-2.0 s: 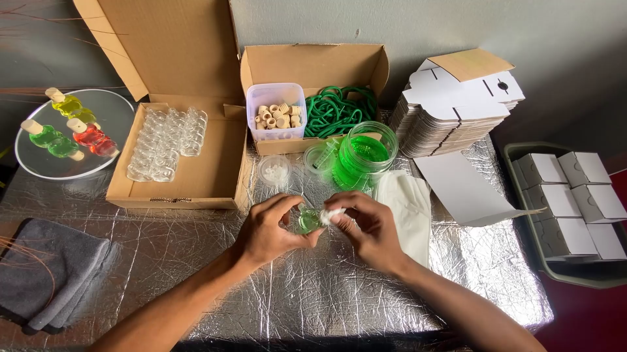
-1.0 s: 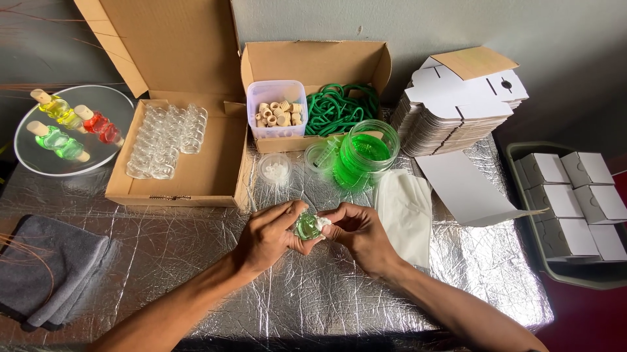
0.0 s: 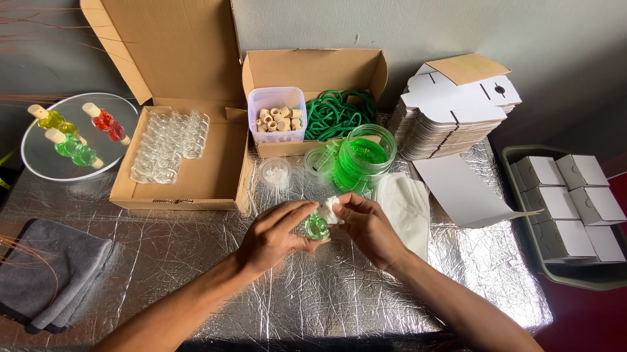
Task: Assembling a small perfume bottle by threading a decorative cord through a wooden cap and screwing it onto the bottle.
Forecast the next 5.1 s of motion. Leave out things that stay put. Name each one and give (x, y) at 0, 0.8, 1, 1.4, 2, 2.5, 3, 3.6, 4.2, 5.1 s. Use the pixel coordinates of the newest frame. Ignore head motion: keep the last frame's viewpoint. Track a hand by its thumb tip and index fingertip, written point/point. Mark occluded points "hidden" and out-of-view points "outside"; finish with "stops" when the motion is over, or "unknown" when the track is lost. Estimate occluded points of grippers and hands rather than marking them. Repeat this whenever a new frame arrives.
small glass bottle of green liquid: (315, 227) (309, 229) (311, 229) (309, 228) (315, 240) (318, 240) (312, 229) (317, 242) (329, 263) (314, 226)
crumpled white tissue wad: (330, 209) (330, 227) (330, 227) (325, 229) (324, 229) (328, 213) (320, 222) (325, 226) (314, 257) (330, 218)
left hand: (318, 242)/(315, 207) (316, 246)/(310, 210) (316, 247)/(310, 210) (316, 245)/(310, 207) (322, 258)/(319, 217) (320, 254)/(322, 219) (313, 242)/(316, 212) (316, 250)/(318, 223) (330, 286)/(343, 243) (315, 236)/(314, 215)
right hand: (331, 207)/(325, 206) (322, 233)/(322, 225) (324, 232)/(324, 223) (323, 230)/(321, 223) (319, 238)/(319, 230) (324, 221)/(319, 217) (322, 226)/(318, 221) (323, 231)/(320, 229) (320, 250)/(316, 248) (325, 223)/(319, 214)

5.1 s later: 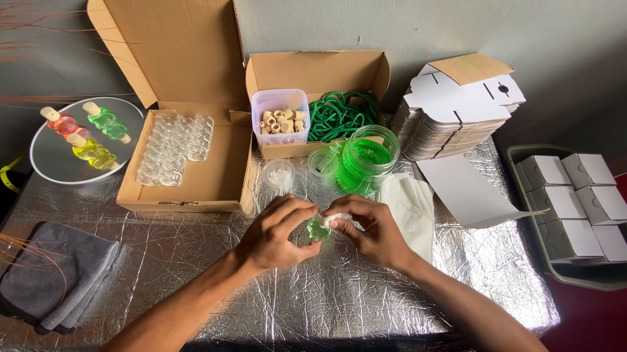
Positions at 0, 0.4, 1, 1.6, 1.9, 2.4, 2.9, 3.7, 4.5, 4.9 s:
small glass bottle of green liquid: (318, 228) (319, 234) (317, 224) (312, 214) (315, 220) (317, 230) (321, 240) (321, 236) (317, 227) (314, 225)
crumpled white tissue wad: (334, 219) (330, 226) (333, 222) (324, 231) (334, 226) (333, 226) (331, 228) (334, 221) stops
left hand: (319, 238)/(318, 216) (322, 244)/(321, 219) (326, 241)/(315, 209) (318, 229)/(304, 197) (323, 235)/(312, 204) (320, 241)/(322, 212) (323, 250)/(325, 228) (328, 253)/(316, 225) (325, 243)/(310, 217) (323, 241)/(307, 215)
right hand: (329, 224)/(323, 216) (325, 226)/(322, 222) (328, 224)/(327, 221) (326, 232)/(327, 231) (335, 223)/(332, 221) (329, 223)/(325, 219) (327, 225)/(325, 221) (331, 221)/(331, 216) (331, 221)/(332, 217) (330, 224)/(330, 220)

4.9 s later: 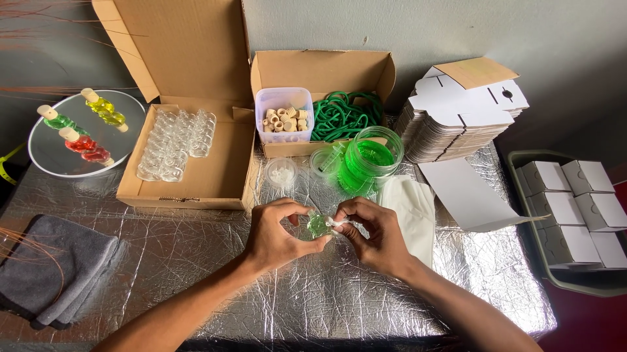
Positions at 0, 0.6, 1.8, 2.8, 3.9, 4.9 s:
small glass bottle of green liquid: (317, 225) (319, 224) (315, 218) stops
crumpled white tissue wad: (337, 224) (337, 221) (325, 228) hidden (393, 228) (393, 228)
left hand: (326, 241)/(310, 215) (328, 242)/(312, 221) (327, 235)/(312, 218) (319, 222)/(330, 200) (319, 225)/(322, 197) (263, 170)/(274, 151)
right hand: (334, 224)/(334, 221) (335, 221)/(335, 217) (338, 233)/(323, 230) (371, 206)/(363, 203) (427, 184)/(418, 177) (448, 154)/(437, 141)

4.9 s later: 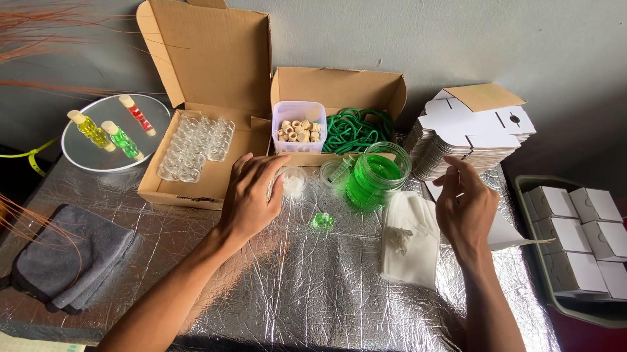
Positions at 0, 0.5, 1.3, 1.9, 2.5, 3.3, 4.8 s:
left hand: (277, 175)/(289, 158) (283, 179)/(290, 158) (290, 199)/(307, 183) (282, 198)/(304, 180) (303, 204)/(312, 190) (264, 183)/(261, 165) (332, 268)/(337, 265)
right hand: (454, 171)/(444, 158) (450, 173)/(437, 163) (372, 172)/(364, 166) (284, 129)/(276, 125) (280, 137)/(278, 133) (287, 201)/(286, 200) (347, 127)/(352, 127)

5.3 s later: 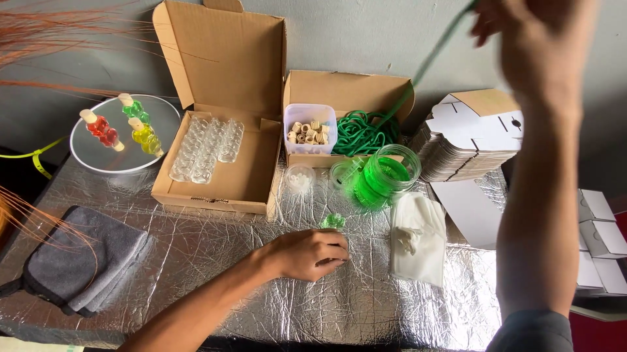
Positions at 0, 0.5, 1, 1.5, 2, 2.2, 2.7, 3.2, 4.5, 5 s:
wooden bottle cap: hidden (339, 227) (337, 213) (344, 213) (348, 220) (349, 223) (352, 222) (353, 228) (348, 231) (358, 225)
green cord piece: (423, 68) (529, 162) (389, 265) (413, 282) (417, 282) (415, 283) (412, 281) (409, 282) (378, 243) (377, 268)
left hand: (340, 261)/(349, 261) (336, 228)/(350, 224) (338, 218)/(346, 207) (345, 221)/(344, 198) (349, 230)/(347, 213) (349, 231)/(350, 222) (351, 233)/(350, 214) (352, 236)/(352, 224) (342, 225)/(341, 225) (323, 201)/(325, 203)
right hand: (488, 11)/(482, 12) (545, 95)/(533, 111) (370, 207)/(362, 203) (365, 228)/(363, 238) (363, 233)/(357, 232) (361, 232)/(354, 229) (358, 229)/(351, 222) (357, 230)/(352, 228) (348, 241)/(345, 226) (356, 237)/(353, 219)

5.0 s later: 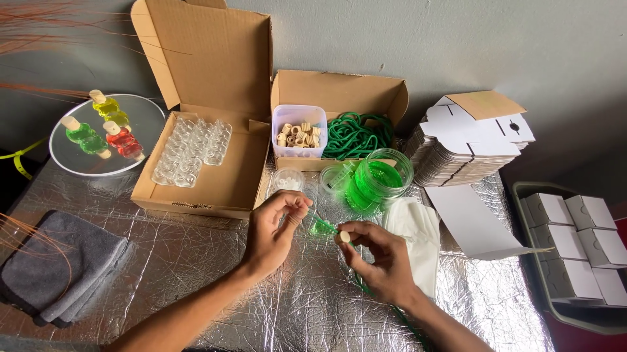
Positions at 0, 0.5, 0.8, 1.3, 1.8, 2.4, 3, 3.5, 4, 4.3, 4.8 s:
wooden bottle cap: (344, 237) (336, 244) (342, 240) (340, 240) (339, 239) (333, 239) (324, 225) (316, 213) (306, 215) (312, 234) (330, 248)
green cord piece: (362, 284) (344, 254) (331, 232) (333, 236) (330, 227) (329, 227) (344, 253) (333, 214) (331, 227) (333, 249) (343, 253)
left hand: (307, 211)/(309, 212) (327, 234)/(331, 232) (279, 190)/(288, 190) (327, 245)/(334, 229) (317, 220)/(316, 206) (336, 248)/(336, 224) (338, 256)/(330, 213) (315, 216)/(326, 206) (304, 212)/(320, 214) (311, 231)/(328, 237) (330, 259)/(340, 235)
right hand: (341, 250)/(338, 230) (335, 259)/(338, 236) (337, 253)/(340, 236) (337, 252)/(337, 239) (343, 246)/(337, 235) (333, 254)/(332, 235) (337, 250)/(327, 241) (383, 214)/(360, 219) (431, 278)/(373, 223) (460, 237)/(407, 223) (332, 268)/(321, 271)

